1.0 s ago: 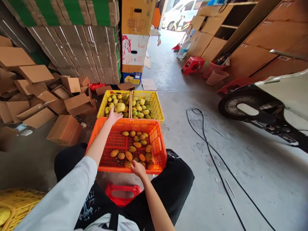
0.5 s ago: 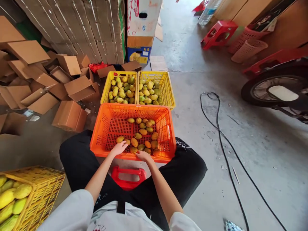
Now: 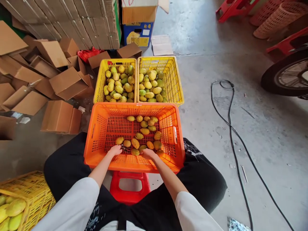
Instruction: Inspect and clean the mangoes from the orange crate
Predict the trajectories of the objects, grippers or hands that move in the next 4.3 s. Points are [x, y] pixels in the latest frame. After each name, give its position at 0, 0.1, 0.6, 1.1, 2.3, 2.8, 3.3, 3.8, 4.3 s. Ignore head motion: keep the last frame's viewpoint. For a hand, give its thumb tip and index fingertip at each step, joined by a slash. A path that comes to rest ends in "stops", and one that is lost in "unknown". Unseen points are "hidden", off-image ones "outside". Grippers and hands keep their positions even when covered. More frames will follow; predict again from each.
yellow-green mango: [127, 143] [127, 143] [127, 143] [127, 143] [131, 145] [139, 140] [128, 133] [113, 138] [110, 157]
large yellow-green mango: [145, 131] [145, 131] [145, 131] [134, 128] [139, 133] [145, 133] [138, 132] [146, 142] [144, 162]
left hand: [122, 151]/[122, 149] [123, 146]/[123, 144] [123, 142]/[124, 138] [125, 142]/[123, 138] [134, 149]/[132, 142] [141, 144]/[136, 141] [131, 135]/[128, 131] [114, 135]/[115, 132] [112, 149]/[114, 149]

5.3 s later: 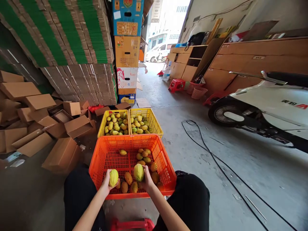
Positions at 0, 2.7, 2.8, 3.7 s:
right hand: [142, 163]/[140, 167] [134, 169]/[133, 168] [134, 169]/[134, 168] [137, 166]/[136, 170]

